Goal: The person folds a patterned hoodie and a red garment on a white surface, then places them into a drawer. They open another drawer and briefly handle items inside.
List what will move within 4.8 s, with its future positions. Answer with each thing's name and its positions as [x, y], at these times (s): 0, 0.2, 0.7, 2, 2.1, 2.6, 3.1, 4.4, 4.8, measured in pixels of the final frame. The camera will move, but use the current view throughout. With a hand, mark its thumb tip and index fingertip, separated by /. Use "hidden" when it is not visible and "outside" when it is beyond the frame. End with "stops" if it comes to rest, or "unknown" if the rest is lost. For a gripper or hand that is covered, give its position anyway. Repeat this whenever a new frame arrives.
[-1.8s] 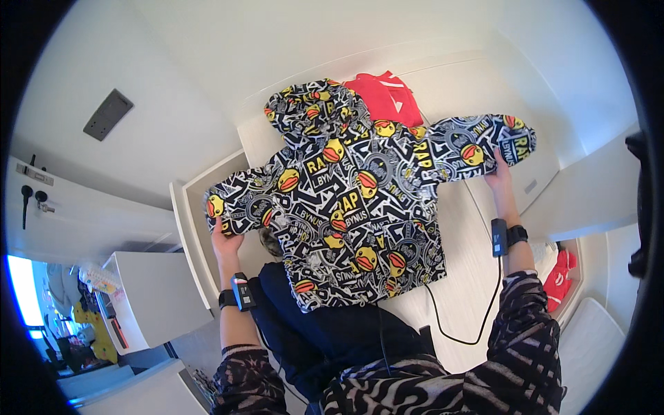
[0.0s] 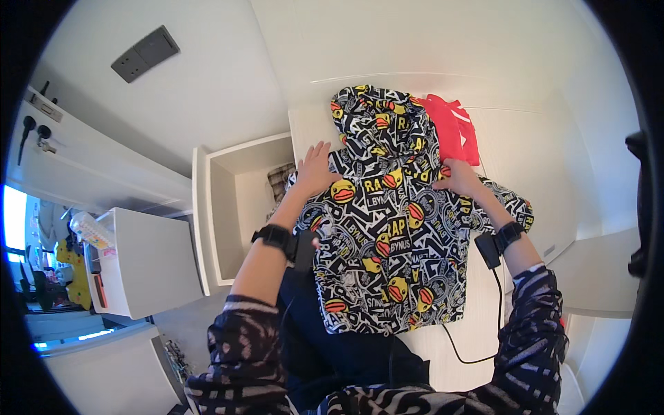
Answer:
duck-patterned hoodie: [392, 223] [392, 224] [390, 259] [444, 297] [443, 299] [434, 317] [420, 303] [418, 245] [447, 247]
left hand: [334, 178]/[323, 149] [344, 191]/[332, 171] [335, 253]/[332, 239] [245, 279]/[261, 215] [242, 279]/[264, 219] [279, 315]/[277, 273] [223, 232]/[215, 206] [305, 128]/[305, 38] [301, 101]/[330, 5]
right hand: [435, 186]/[446, 167] [433, 206]/[438, 185] [451, 261]/[448, 240] [523, 162]/[543, 122] [523, 164]/[543, 124] [544, 149]/[543, 129] [542, 143]/[545, 134] [522, 115]/[531, 106] [551, 170]/[559, 164]

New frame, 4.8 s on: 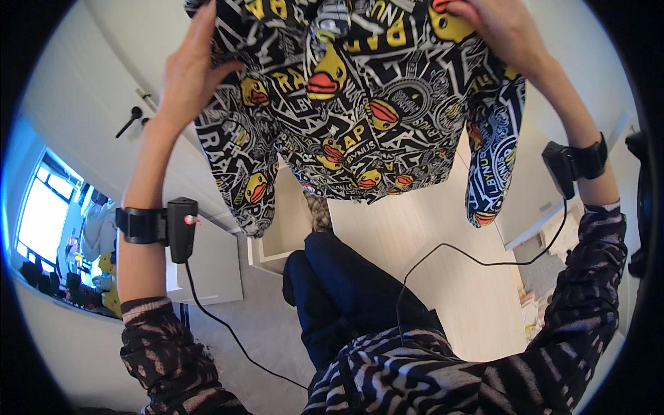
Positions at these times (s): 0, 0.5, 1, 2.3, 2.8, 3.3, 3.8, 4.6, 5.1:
duck-patterned hoodie: [353, 104] [390, 168] [396, 178] [389, 176] [391, 172] [396, 180] [390, 179] [384, 165] [384, 171]
left hand: [233, 58]/[212, 2] [304, 134]/[302, 112] [354, 209]/[368, 190] [269, 149]/[273, 152] [351, 167]/[352, 148] [371, 208]/[368, 186] [368, 187]/[363, 187] [371, 197]/[364, 187] [360, 163]/[365, 158]
right hand: [447, 9]/[462, 6] [446, 124]/[449, 119] [449, 220]/[458, 201] [356, 228]/[362, 206] [365, 219]/[371, 206] [507, 186]/[503, 187] [430, 154]/[430, 152] [409, 151]/[406, 138] [398, 217]/[399, 211]

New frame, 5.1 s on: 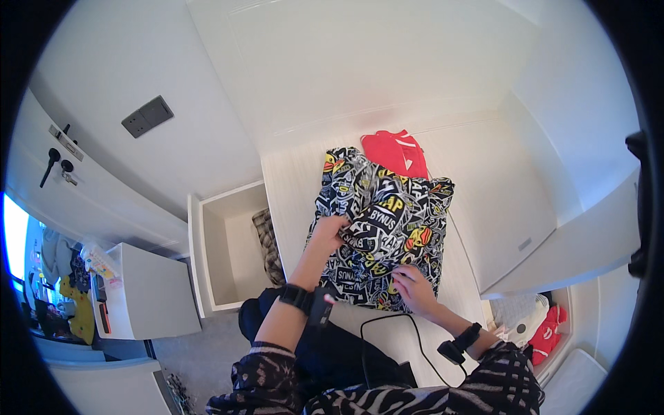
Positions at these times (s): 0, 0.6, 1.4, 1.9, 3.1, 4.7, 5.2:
duck-patterned hoodie: [381, 226] [374, 237] [365, 234] [370, 235] [324, 230] [296, 236] [286, 238]
left hand: [353, 217]/[356, 209] [354, 253]/[346, 238] [387, 277]/[381, 259] unknown
right hand: [398, 284]/[398, 275] [392, 260]/[388, 228] [391, 258]/[372, 237] [403, 261]/[403, 228] [356, 273]/[358, 251] [286, 237]/[300, 228] [259, 160]/[261, 161]

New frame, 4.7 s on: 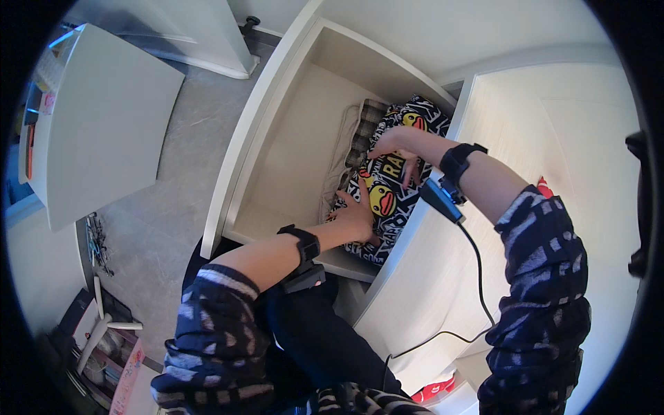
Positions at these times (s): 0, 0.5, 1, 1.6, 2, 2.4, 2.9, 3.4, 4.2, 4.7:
duck-patterned hoodie: [392, 176] [386, 174] [368, 171] [349, 219] [375, 183] [374, 173] [381, 163] [393, 165] [383, 173] [380, 166]
folded red garment with white trim: [544, 188] [544, 188] [515, 216] [355, 129] [343, 102] [316, 106] stops
white clothes drawer: [311, 156] [311, 156] [311, 156] [311, 156] [311, 156] [311, 156] [312, 160] [324, 158] [331, 151] [331, 151]
left hand: [378, 243]/[353, 180] [371, 229]/[359, 187] [356, 196]/[351, 185] [340, 198]/[356, 200] [352, 186]/[357, 182] [338, 164]/[335, 169] [288, 97]/[302, 77] [280, 106]/[303, 84] [396, 175]/[418, 129] [393, 160]/[410, 125]
right hand: [372, 157]/[391, 158] [525, 110]/[510, 100] [516, 204]/[533, 196] [377, 119]/[376, 106] [341, 83]/[374, 75] [344, 162]/[358, 152] [325, 177]/[365, 176] [348, 205]/[390, 188] [344, 203]/[394, 188] [349, 197]/[401, 174]

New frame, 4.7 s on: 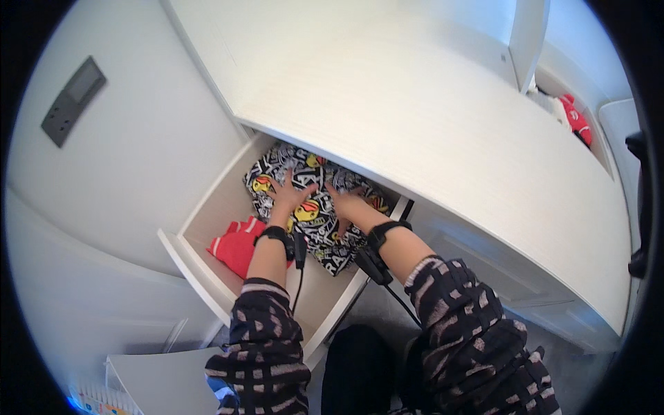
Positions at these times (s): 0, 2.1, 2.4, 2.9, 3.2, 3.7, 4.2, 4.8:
duck-patterned hoodie: [313, 202] [330, 221] stops
white shoe drawer: [472, 259] [450, 237] [449, 237] [442, 257] [419, 268] [399, 285] [435, 314] [435, 314]
bunch of colorful flat plastic bags: hidden hidden hidden hidden [568, 360] [568, 360] [568, 360] [535, 391]
left hand: [316, 187]/[287, 168] [427, 255]/[441, 255] [428, 256]/[444, 255] [411, 295]/[431, 291] [391, 322]/[411, 320] [351, 361]/[361, 361] [489, 302]/[470, 289] [375, 348]/[384, 335]
right hand: [340, 238]/[327, 181] [557, 261]/[558, 236] [561, 256]/[562, 236] [564, 254]/[566, 234] [560, 252]/[563, 231] [551, 248]/[555, 226] [554, 242]/[557, 222] [554, 239]/[557, 219]

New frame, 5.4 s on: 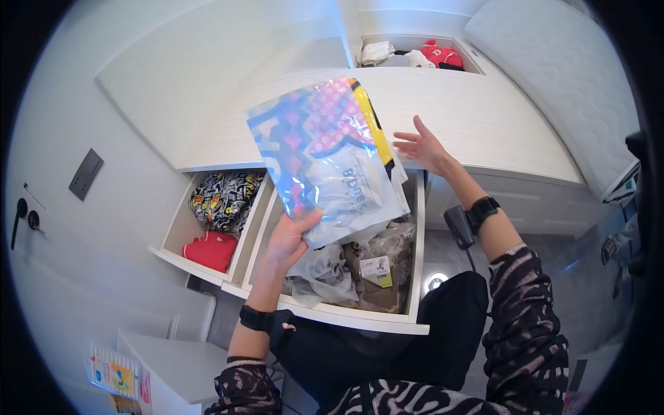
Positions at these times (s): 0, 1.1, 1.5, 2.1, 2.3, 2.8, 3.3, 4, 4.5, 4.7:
bunch of colorful flat plastic bags: [330, 161] [452, 148] [382, 166] [356, 172] [358, 171] [396, 193] [398, 182] stops
frosted bag with blue and yellow shoes: [357, 218] [357, 218] [357, 218] [357, 218] [357, 218] [357, 218] [340, 228] [341, 225] stops
white plastic bag of shoes: [322, 276] [322, 276] [322, 276] [322, 276] [322, 276] [322, 276] [322, 276] [308, 269] stops
bagged brown shoes with label: [380, 272] [380, 272] [380, 272] [380, 272] [380, 272] [380, 272] [380, 272] [380, 272] [395, 271] [395, 271]
left hand: [318, 214]/[310, 190] [377, 201]/[364, 174] [368, 208]/[362, 187] [354, 204]/[354, 195] [347, 204]/[349, 201] [347, 205]/[349, 203] [338, 194]/[339, 189] [285, 266]/[295, 259] [278, 267]/[286, 261] [280, 268]/[288, 261]
right hand: [409, 121]/[392, 139] [493, 184]/[486, 177] [437, 186]/[425, 176] [388, 175]/[383, 171] [386, 172]/[387, 173] [394, 214]/[401, 209] [365, 224]/[354, 210] [381, 248]/[364, 236] [410, 274]/[396, 271] [409, 272]/[393, 269]

